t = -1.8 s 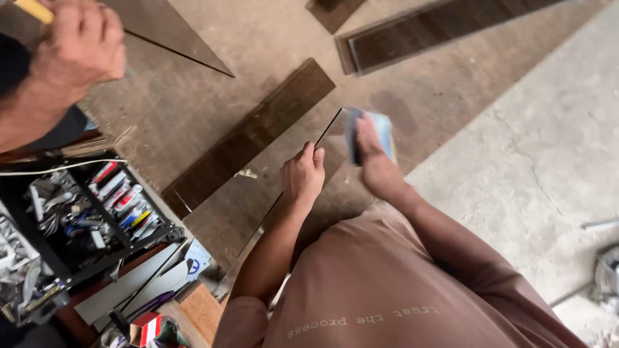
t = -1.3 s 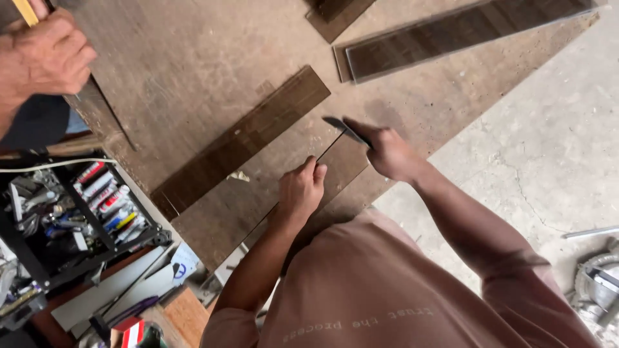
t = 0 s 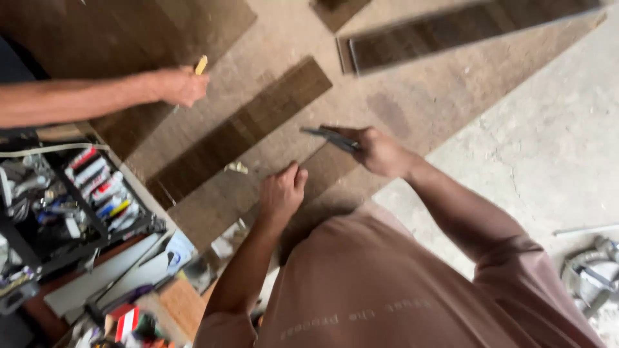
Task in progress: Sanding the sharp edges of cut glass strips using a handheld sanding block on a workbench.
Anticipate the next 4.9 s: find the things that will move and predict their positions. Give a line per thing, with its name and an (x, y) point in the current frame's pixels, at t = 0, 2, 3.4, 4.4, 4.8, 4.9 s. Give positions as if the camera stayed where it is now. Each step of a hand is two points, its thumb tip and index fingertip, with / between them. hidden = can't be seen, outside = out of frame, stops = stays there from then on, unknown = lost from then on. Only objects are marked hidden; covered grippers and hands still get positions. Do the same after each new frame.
dark sanding block: (333, 139) (339, 204) (324, 183) (367, 123) (340, 108) (342, 111)
tinted glass strip: (276, 208) (140, 148) (292, 191) (276, 198) (263, 200) (261, 211)
left hand: (305, 177)/(297, 178) outside (281, 150)/(268, 129) (347, 136)/(338, 141) (331, 131)/(326, 136) (331, 131)/(325, 137)
right hand: (352, 160)/(326, 137) (342, 189)/(328, 183) (339, 169)/(339, 174) (371, 158)/(379, 104) (360, 147)/(343, 86) (360, 140)/(342, 86)

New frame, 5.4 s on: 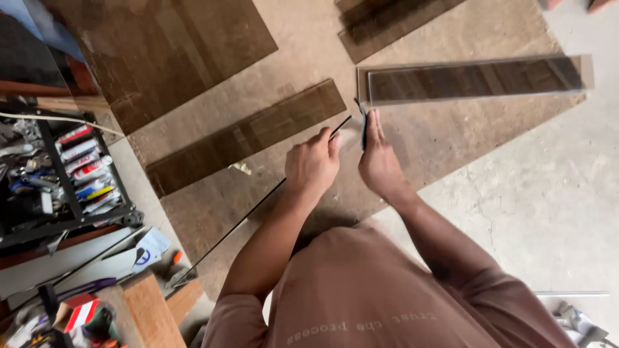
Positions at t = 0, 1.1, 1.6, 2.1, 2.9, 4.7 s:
dark sanding block: (363, 124) (345, 144) (327, 174) (299, 182) (366, 153) hidden
tinted glass strip: (263, 201) (251, 226) (240, 243) (227, 252) (220, 232) (445, 107)
left hand: (337, 137)/(329, 137) (324, 168)/(318, 170) (294, 186)/(285, 187) (286, 195)/(278, 194) (238, 163)/(235, 172) (593, 62)/(586, 62)
right hand: (368, 153)/(363, 104) (372, 169)/(349, 132) (359, 183)/(314, 164) (331, 192)/(292, 172) (386, 167)/(359, 145) unknown

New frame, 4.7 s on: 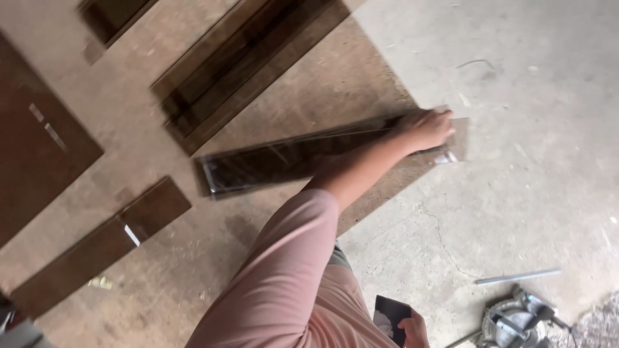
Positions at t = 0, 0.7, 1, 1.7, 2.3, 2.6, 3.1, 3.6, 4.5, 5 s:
dark sanding block: hidden (393, 298) (346, 262) (257, 324) (260, 312) (222, 297) outside outside outside outside
tinted glass strip: (337, 158) (305, 144) stops
tinted glass strip: (102, 246) (102, 246) (102, 246) (122, 226) (104, 263) (105, 295) (100, 340) (100, 336) outside outside
left hand: (451, 129)/(446, 127) (324, 175)/(325, 160) (75, 261)/(73, 262) (17, 276)/outside outside outside outside outside outside outside

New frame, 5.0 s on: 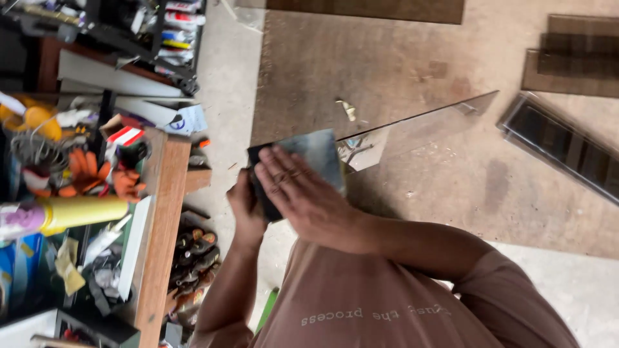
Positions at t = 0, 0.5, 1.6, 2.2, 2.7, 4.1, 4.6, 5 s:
dark sanding block: (298, 174) (281, 164) (317, 171) (311, 191) (303, 206) (333, 145) (329, 148) (335, 166)
tinted glass strip: (372, 141) (353, 150) (357, 153) (356, 164) (348, 170) (347, 160) (348, 159) (355, 163)
left hand: (264, 182)/(266, 182) (268, 173)/(262, 162) (268, 169)/(265, 166) (280, 175)/(268, 146) (273, 188)/(251, 128) (264, 178)/(268, 169) (266, 175)/(274, 162) (265, 182)/(270, 171)
right hand: (291, 191)/(266, 164) (276, 174)/(249, 145) (338, 188)/(284, 159) (324, 203)/(268, 169) (315, 211)/(254, 182) (338, 160)/(286, 153) (346, 169)/(275, 159) (405, 176)/(314, 151)

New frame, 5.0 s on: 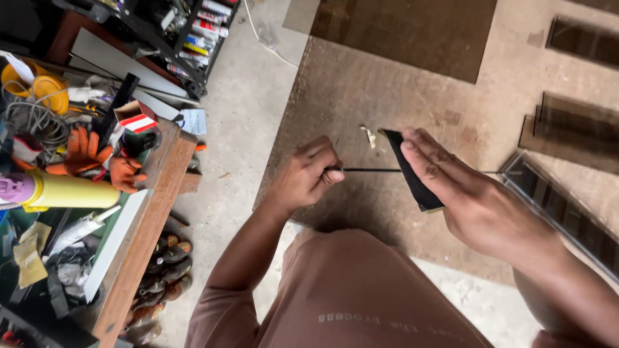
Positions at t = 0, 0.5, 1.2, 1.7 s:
dark sanding block: (412, 170) (407, 212) (453, 204) (482, 201)
tinted glass strip: (426, 171) (434, 184) (429, 186) (405, 184)
left hand: (340, 176)/(333, 170) (344, 178)/(326, 184) (338, 192)/(329, 178) (309, 173)/(299, 169)
right hand: (472, 189)/(405, 151) (405, 235)/(378, 192) (446, 210)/(449, 184) (462, 205)/(470, 179)

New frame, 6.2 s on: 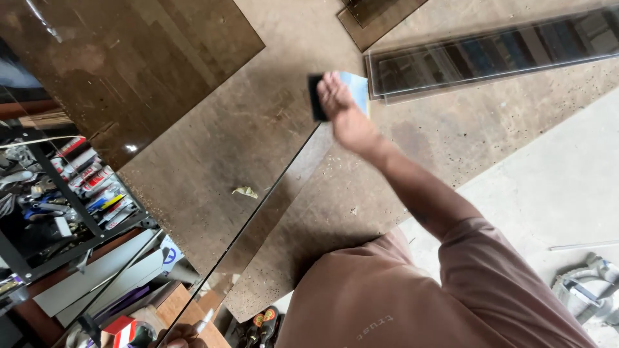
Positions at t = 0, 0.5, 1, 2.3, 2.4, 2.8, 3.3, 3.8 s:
dark sanding block: (339, 97) (344, 112) (328, 146) (364, 193) (384, 162) (435, 113) (308, 262) (306, 266)
tinted glass strip: hidden (251, 222) (265, 224) (280, 279) (279, 280) (259, 224) (276, 230) (272, 255)
right hand: (341, 111)/(319, 87) (339, 136)/(316, 116) (318, 175)/(289, 157) (368, 204)/(341, 188) (389, 176)/(364, 156) (440, 143)/(423, 113) (319, 260)/(298, 248) (308, 260)/(290, 249)

